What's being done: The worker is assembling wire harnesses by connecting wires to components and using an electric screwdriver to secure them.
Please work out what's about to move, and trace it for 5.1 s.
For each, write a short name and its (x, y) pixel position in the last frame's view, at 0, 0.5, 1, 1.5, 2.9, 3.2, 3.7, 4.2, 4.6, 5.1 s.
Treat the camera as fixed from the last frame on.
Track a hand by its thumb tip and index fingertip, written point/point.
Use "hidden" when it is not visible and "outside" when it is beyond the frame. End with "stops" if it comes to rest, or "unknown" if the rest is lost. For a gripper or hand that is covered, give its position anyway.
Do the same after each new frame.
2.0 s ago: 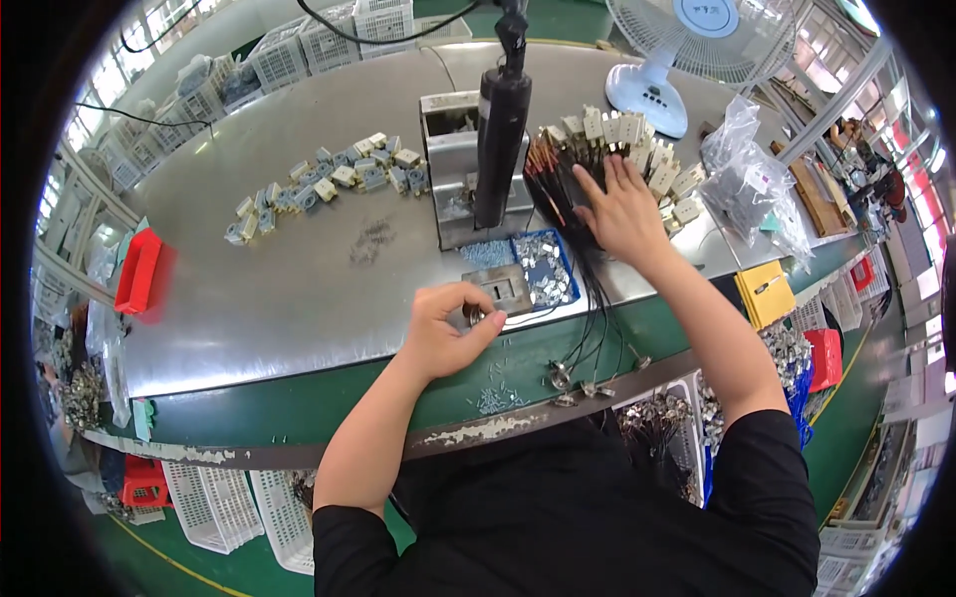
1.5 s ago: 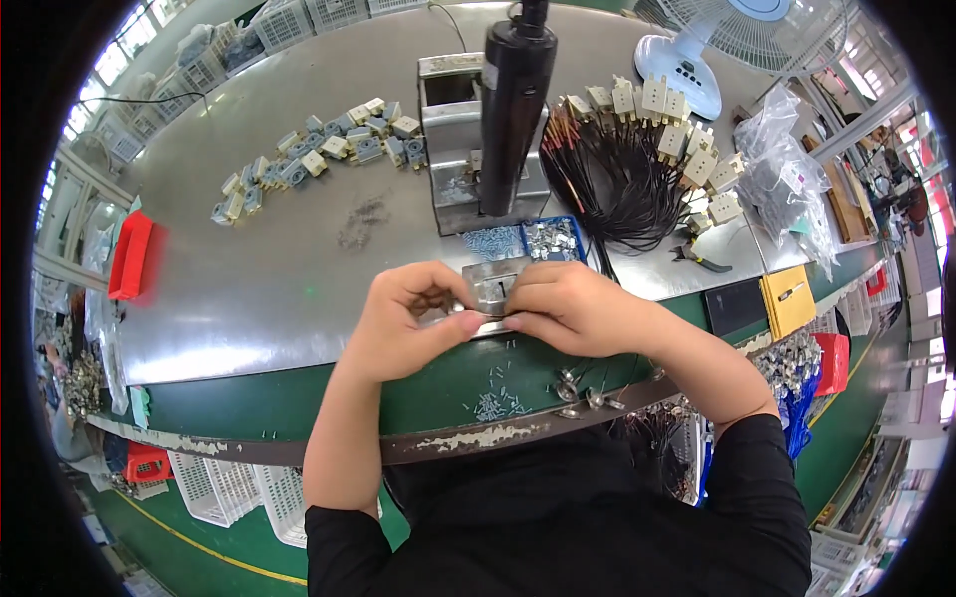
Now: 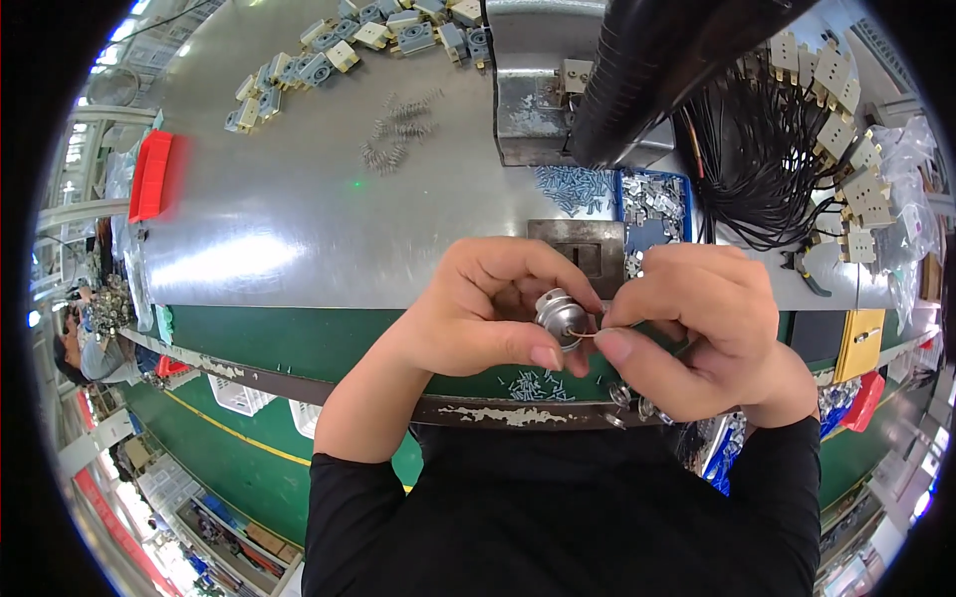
round metal capsule with black lead: (560, 316) (579, 320) (574, 324) (567, 268) (546, 259) (664, 262) (605, 257) (620, 264) (638, 252) (692, 269)
grey switch block with brass terminals: (233, 121) (233, 121) (233, 121) (233, 121) (233, 121) (233, 121) (249, 136) (300, 201) (366, 217) (442, 238)
left hand: (553, 357)/(590, 290) (583, 347)/(589, 314) (574, 355)/(590, 332) (570, 271)/(588, 254) (547, 265)/(566, 272) (383, 162)/(376, 125) (257, 143)/(244, 125) (302, 217)/(285, 194) (356, 242)/(339, 204) (437, 274)/(428, 193)
right hand: (601, 338)/(620, 325) (581, 332)/(616, 306) (589, 312)/(590, 268) (626, 308)/(569, 243) (604, 300)/(557, 226) (659, 292)/(645, 228) (667, 269)/(663, 256) (676, 262)/(695, 262) (677, 256)/(669, 239) (682, 256)/(681, 245)

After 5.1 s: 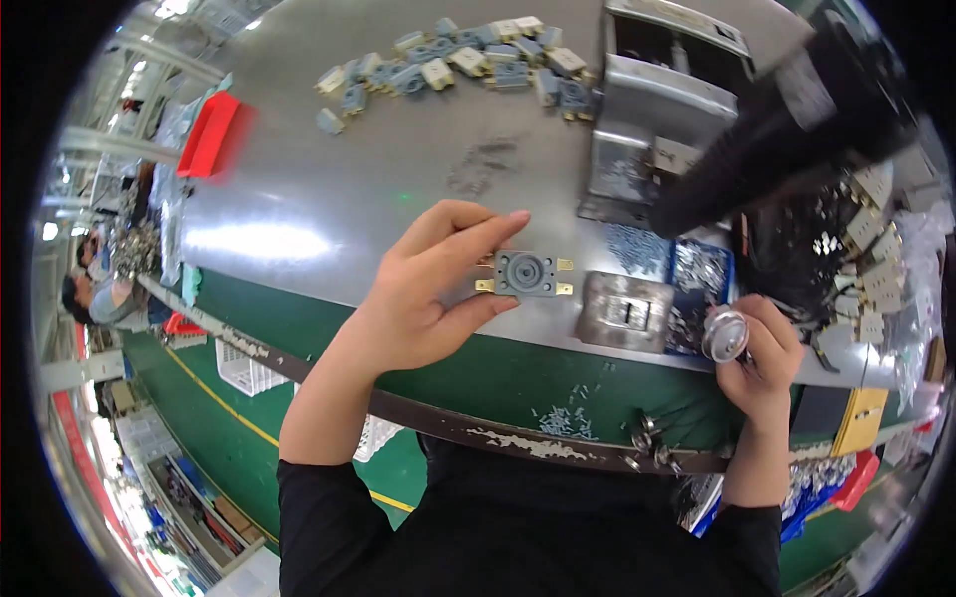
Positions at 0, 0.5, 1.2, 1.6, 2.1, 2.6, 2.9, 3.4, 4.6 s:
round metal capsule with black lead: (724, 334) (716, 354) (800, 357) (778, 366) (740, 385) (709, 321) (687, 324) (661, 290) (630, 312)
grey switch block with brass terminals: (524, 273) (603, 308) (630, 313) (630, 314) (630, 314) (630, 314) (636, 314) (633, 315) (616, 315)
small metal spring: hidden hidden hidden hidden (593, 263) (618, 273) hidden hidden hidden
left hand: (508, 303)/(522, 230) (595, 332)/(632, 309) (608, 323)/(628, 300) (590, 262)/(617, 246) (587, 277)/(591, 256) (596, 284)/(610, 265) (616, 325)/(632, 310) (619, 328)/(631, 308) (630, 333)/(646, 284)
right hand: (717, 322)/(719, 312) (716, 336)/(725, 317) (746, 315)/(756, 312) (738, 328)/(749, 324) (751, 399)/(744, 374) (746, 350)/(728, 339) (715, 330)/(702, 324) (690, 308)/(679, 302) (670, 317)/(664, 307)

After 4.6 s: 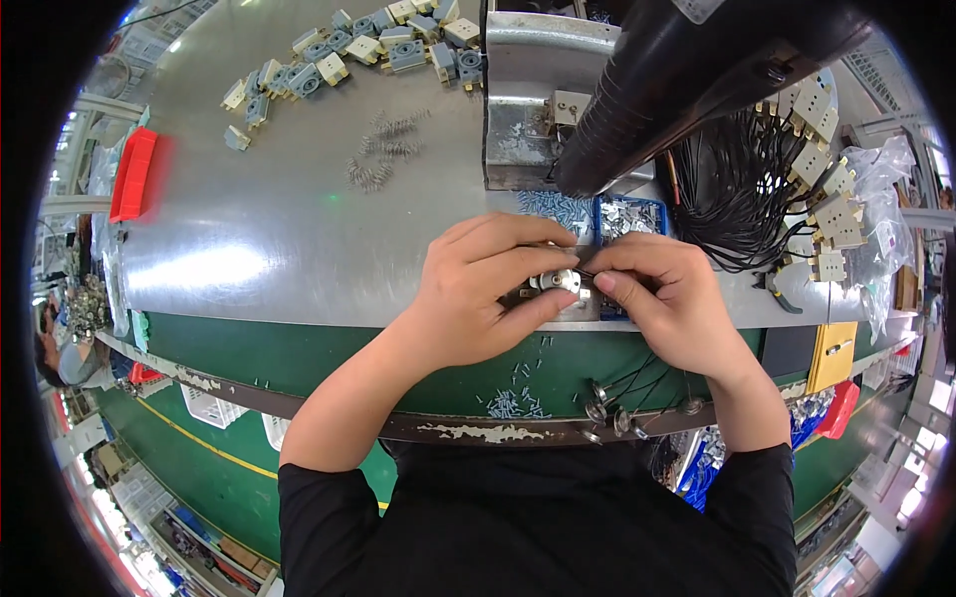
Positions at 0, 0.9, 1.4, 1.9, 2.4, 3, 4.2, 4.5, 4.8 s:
black electric screwdriver: (687, 78) (687, 78) (687, 78) (687, 78) (687, 78) (687, 78) (786, 46) (762, 34) (756, 32)
left hand: (562, 303)/(570, 250) (561, 311)/(567, 272) unknown
right hand: (604, 281)/(596, 272) (607, 284)/(598, 274) (626, 252)/(608, 235) (614, 266)/(592, 255) (596, 266)/(593, 248) (596, 270)/(591, 254) unknown

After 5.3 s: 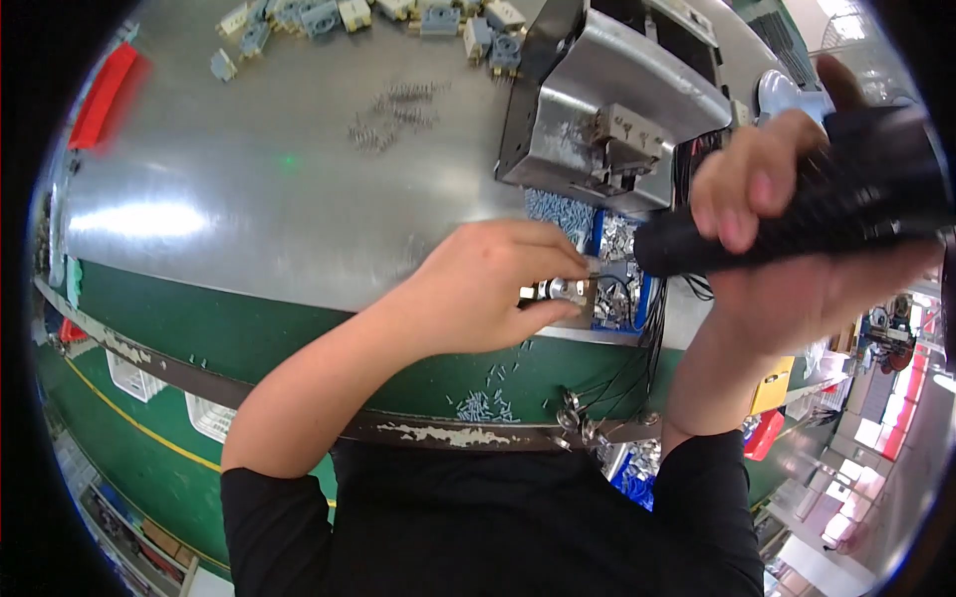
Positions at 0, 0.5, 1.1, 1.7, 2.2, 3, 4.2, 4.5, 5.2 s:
round metal capsule with black lead: (557, 288) (557, 288) (551, 287) (559, 288) (553, 291) (564, 289) (571, 283) (570, 285) (574, 319)
grey switch block with brass terminals: (541, 291) (541, 292) (535, 292) (540, 290) (537, 293) (543, 292) hidden hidden (559, 322)
black electric screwdriver: (807, 201) (773, 264) (743, 317) (828, 178) (805, 115) (803, 172) (563, 333) (527, 343) (808, 197)
left hand: (557, 307)/(574, 275) (569, 309)/(575, 279) (567, 311)/(574, 279) (560, 309)/(573, 277) (560, 312)/(572, 280) (564, 312)/(576, 276) (562, 303)/(567, 275) (558, 303)/(565, 276) (569, 328)/(590, 302)
right hand: (931, 332)/(762, 28) (890, 375)/(768, 102) (825, 452)/(756, 239) (937, 319)/(861, 68) (916, 205)/(795, 31) unknown

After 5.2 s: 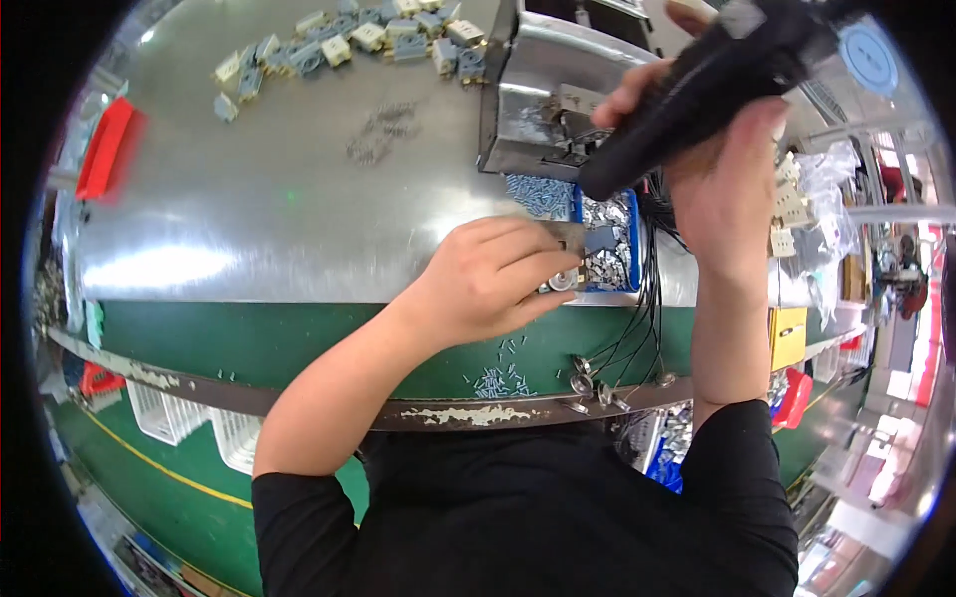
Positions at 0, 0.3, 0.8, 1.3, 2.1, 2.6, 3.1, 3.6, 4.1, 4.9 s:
round metal capsule with black lead: (562, 279) (554, 286) (552, 271) (538, 265) hidden hidden hidden hidden hidden hidden
grey switch block with brass terminals: (548, 284) (538, 290) (529, 275) (518, 267) hidden hidden hidden hidden hidden hidden
black electric screwdriver: (702, 90) (667, 72) stops
round metal capsule with black lead: (577, 406) (577, 406) (577, 406) (577, 406) (577, 406) (577, 406) (569, 409) (611, 430) (463, 282) (497, 277)
left hand: (560, 290)/(572, 258) (549, 302)/(561, 277) (549, 294)/(552, 256) (536, 286)/(522, 247) (539, 326)/(533, 294) (570, 416)/(596, 382) (552, 402)/(583, 389) (596, 427)/(625, 418) (468, 243)/(462, 276) (498, 244)/(473, 279)
right hand: (827, 151)/(786, 46) (795, 191)/(755, 103) (565, 304)/(565, 255) (550, 294)/(563, 250) (787, 139)/(821, 137) (709, 294)/(714, 286) (714, 289)/(720, 282) (711, 292)/(716, 283) (537, 324)/(526, 269) (546, 281)/(531, 263)

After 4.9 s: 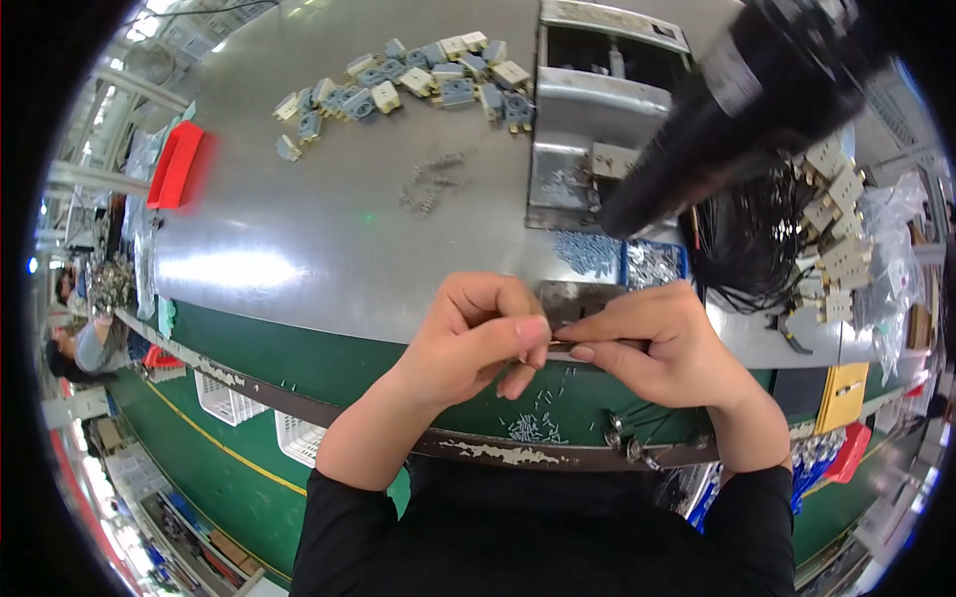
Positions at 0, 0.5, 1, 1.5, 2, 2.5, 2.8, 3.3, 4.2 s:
round metal capsule with black lead: (530, 346) (540, 315) (572, 337) (576, 353) (580, 389) (570, 344) (569, 324) (585, 305) (636, 297)
left hand: (529, 321)/(506, 348) (539, 293)/(561, 306) (561, 332)/(597, 309) (571, 371)/(591, 331) (588, 406)/(588, 386) (563, 351)/(578, 329) (551, 313)/(570, 301) (584, 317)/(580, 287) (308, 154)/(293, 136)
right hand: (579, 352)/(565, 335) (611, 327)/(588, 312) (608, 348)/(602, 333) (602, 359)/(603, 348) (588, 396)/(636, 371) (613, 326)/(586, 308) (612, 325)/(579, 295) (624, 339)/(588, 291) (663, 329)/(672, 313)

